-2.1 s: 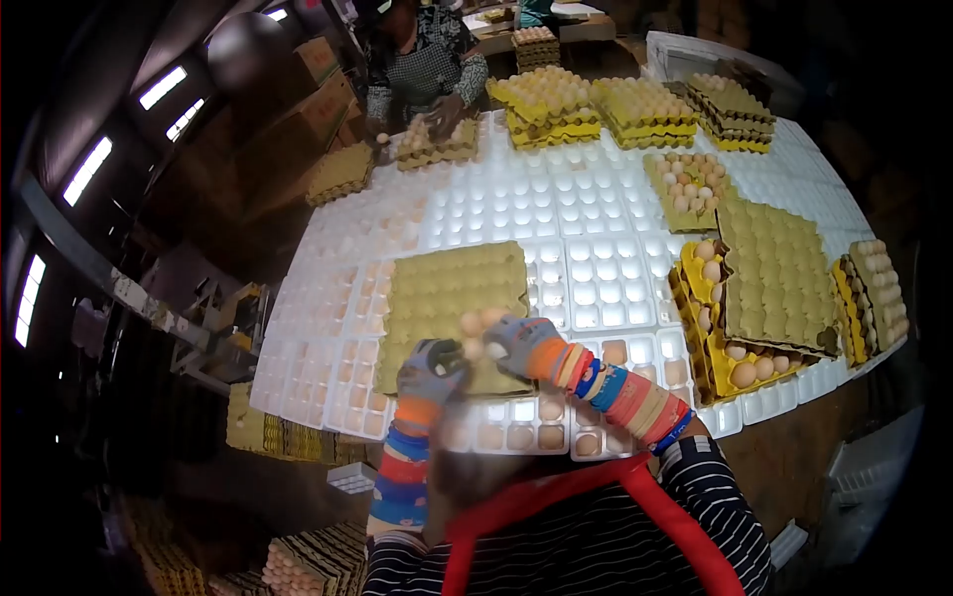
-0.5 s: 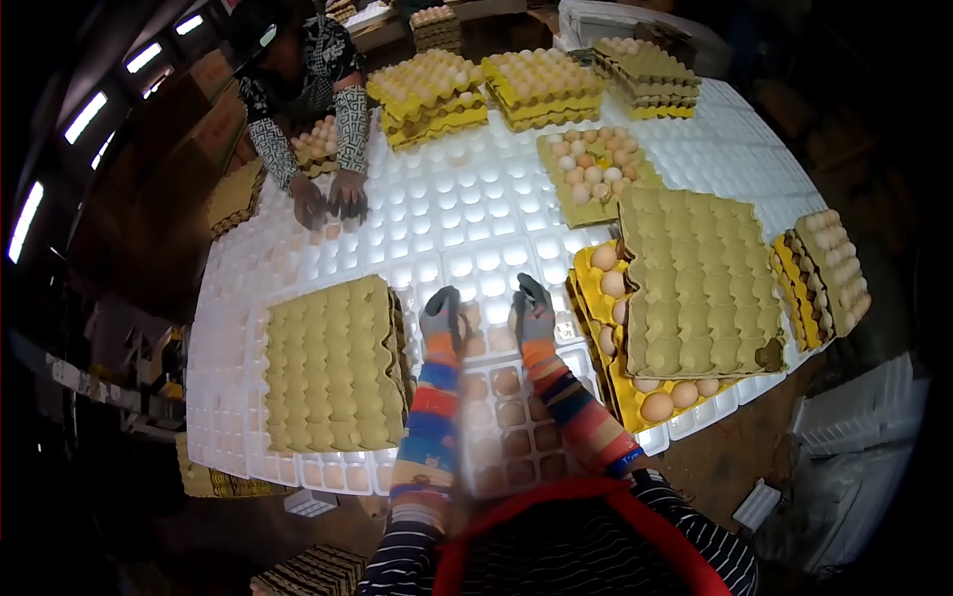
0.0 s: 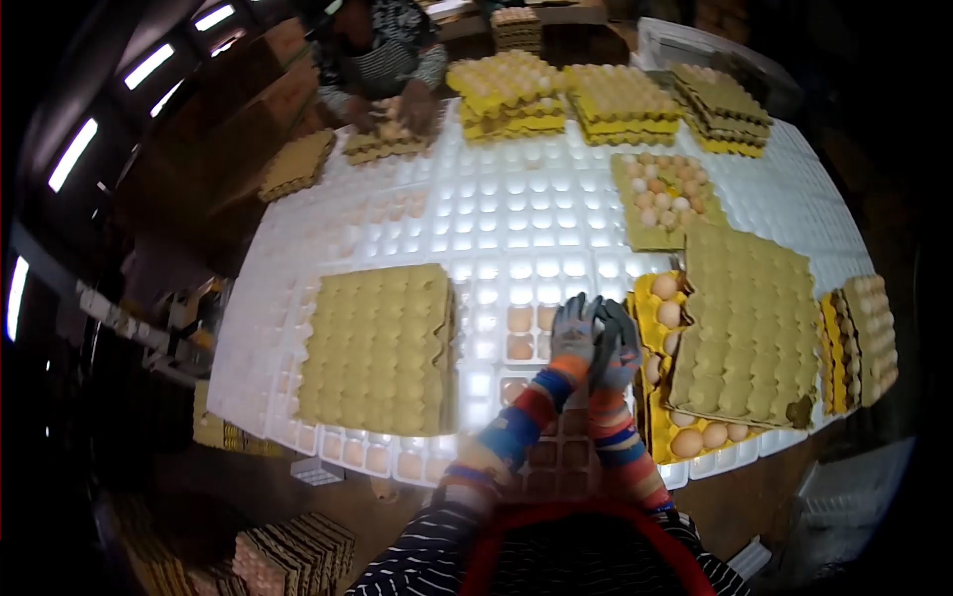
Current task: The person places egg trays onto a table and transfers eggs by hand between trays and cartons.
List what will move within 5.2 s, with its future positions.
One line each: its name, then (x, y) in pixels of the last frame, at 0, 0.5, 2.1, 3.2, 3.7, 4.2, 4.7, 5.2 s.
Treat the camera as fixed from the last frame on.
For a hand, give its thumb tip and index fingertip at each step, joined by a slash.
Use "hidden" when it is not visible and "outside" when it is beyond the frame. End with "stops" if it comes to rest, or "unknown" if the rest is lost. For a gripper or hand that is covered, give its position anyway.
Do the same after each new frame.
empty olive cardboard egg tray: (375, 347) (378, 342) (392, 238) (239, 378) stops
handful of eggs: hidden hidden hidden (297, 395) (330, 365) (303, 382) (369, 394) (574, 349)
handful of eggs: hidden hidden hidden (351, 375) (347, 376) (412, 385) (531, 397) (612, 395)
left hand: (597, 331)/(594, 308) (313, 377)/(306, 363) (373, 387)/(347, 359) (302, 400)/(293, 383) (341, 388)/(338, 365) (302, 386)/(314, 347) (378, 419)/(374, 389) (577, 356)/(575, 337)
right hand: (608, 327)/(609, 307) (399, 408)/(421, 359) (498, 349)/(505, 299) (351, 380)/(358, 368) (345, 380)/(351, 361) (406, 422)/(405, 402) (509, 413)/(534, 385) (607, 395)/(613, 375)

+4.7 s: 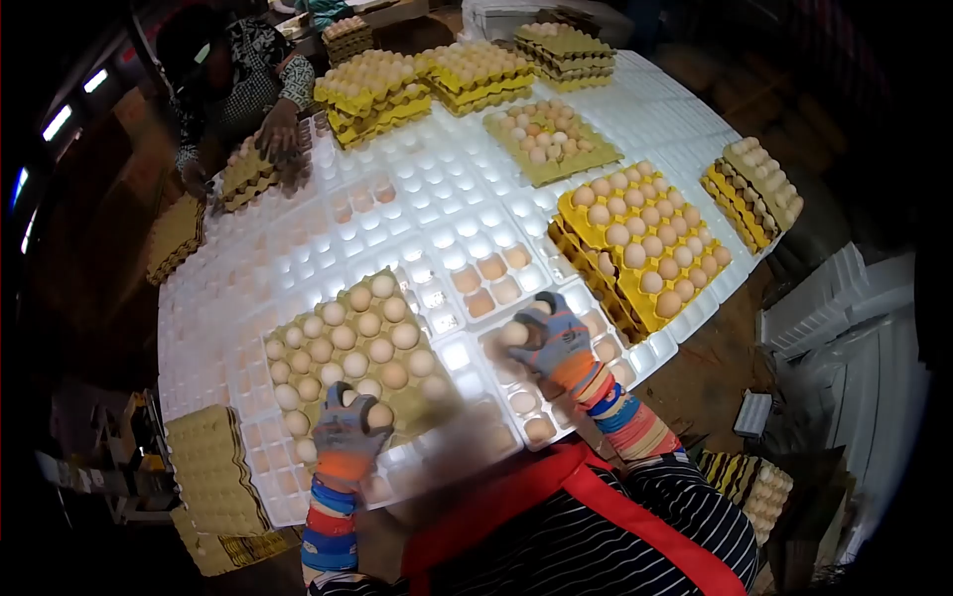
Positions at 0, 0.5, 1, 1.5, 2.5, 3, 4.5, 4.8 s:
handful of eggs: (366, 407) (533, 273) (502, 232) hidden hidden hidden hidden hidden
handful of eggs: (521, 328) (578, 303) (578, 278) (530, 209) hidden hidden hidden hidden
handful of eggs: hidden hidden hidden hidden (333, 369) (373, 350) (464, 209) (448, 199)
handful of eggs: hidden hidden hidden hidden (411, 337) (421, 366) (494, 183) (503, 184)
left hand: (388, 428)/(369, 398) (540, 277)/(527, 264) (499, 217)/(499, 209) (508, 221)/(492, 208) (352, 378)/(330, 357) (381, 356)/(370, 332) (474, 226)/(460, 207) (460, 211)/(458, 201)
right hand: (510, 352)/(518, 317) (575, 305)/(570, 288) (569, 286)/(571, 259) (530, 217)/(528, 192) (410, 328)/(404, 315) (419, 372)/(401, 348) (484, 198)/(492, 180) (494, 186)/(495, 174)

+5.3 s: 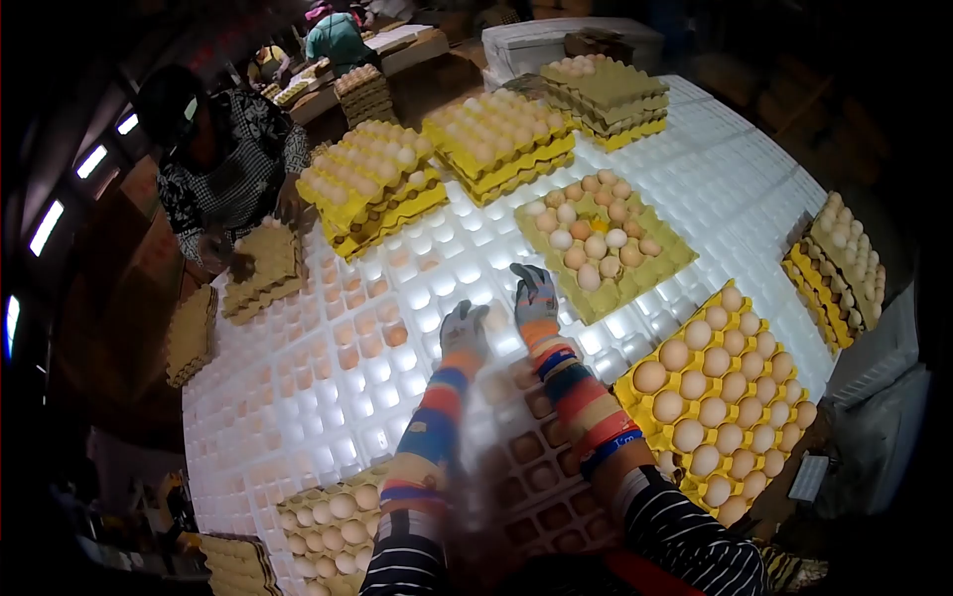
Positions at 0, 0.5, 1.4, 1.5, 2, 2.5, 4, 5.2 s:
handful of eggs: (479, 319) (461, 348) hidden hidden hidden hidden hidden hidden
handful of eggs: hidden hidden (425, 492) (398, 506) (365, 479) (526, 414) hidden hidden
handful of eggs: hidden hidden (322, 581) (348, 560) (332, 524) (421, 480) hidden hidden
left hand: (477, 323)/(483, 309) (338, 419)/(337, 390) (343, 575)/(334, 566) (372, 566)/(360, 555) (362, 547)/(345, 522) (435, 496)/(417, 466) (332, 559)/(314, 532) (318, 577)/(301, 562)
right hand: (522, 283)/(521, 269) (461, 401)/(455, 388) (390, 476)/(392, 475) (388, 514)/(385, 494) (370, 500)/(357, 478) (512, 430)/(514, 403) (362, 455)/(351, 437) (306, 511)/(297, 494)

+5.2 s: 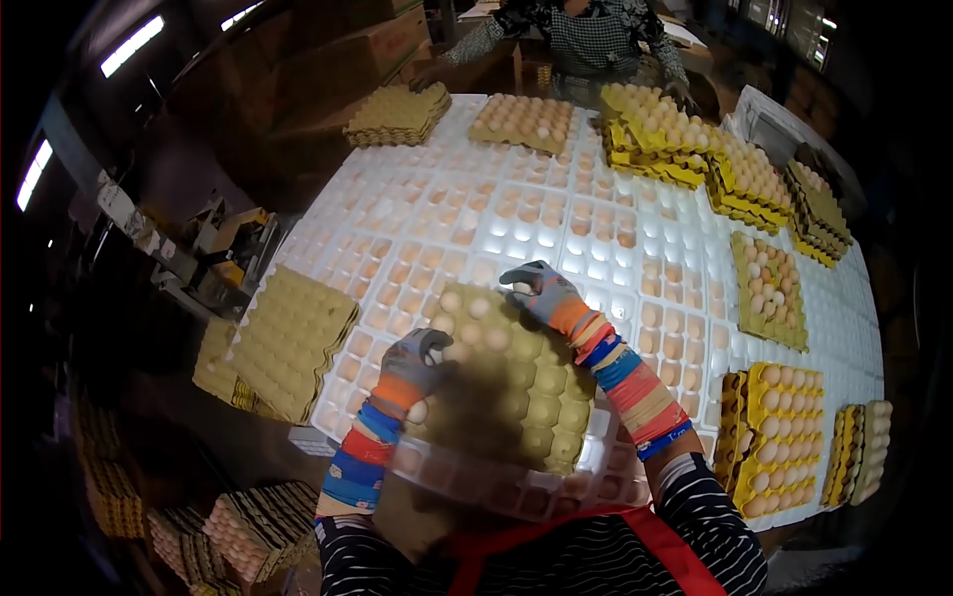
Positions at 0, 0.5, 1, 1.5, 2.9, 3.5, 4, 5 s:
handful of eggs: (436, 355) (451, 351) (443, 316) (466, 275) hidden hidden hidden hidden
handful of eggs: (520, 289) (485, 299) (505, 282) (516, 293) (604, 261) hidden hidden hidden
pale egg: hidden hidden hidden hidden (502, 336) (503, 325) (742, 276) hidden
pale egg: hidden hidden hidden (399, 407) (399, 407) (415, 387) (373, 400) (410, 368)
left hand: (456, 365)/(449, 342) (460, 365)/(460, 343) (459, 349)/(465, 322) (479, 287)/(474, 271) (500, 230)/(503, 217) (433, 397)/(409, 371) (420, 407)/(397, 390) (435, 367)/(409, 349)
right hand: (510, 299)/(504, 282) (477, 318)/(487, 293) (511, 274)/(504, 266) (499, 320)/(513, 295) (603, 251)/(600, 238) (498, 344)/(501, 308) (731, 273)/(736, 271) (570, 280)/(564, 264)

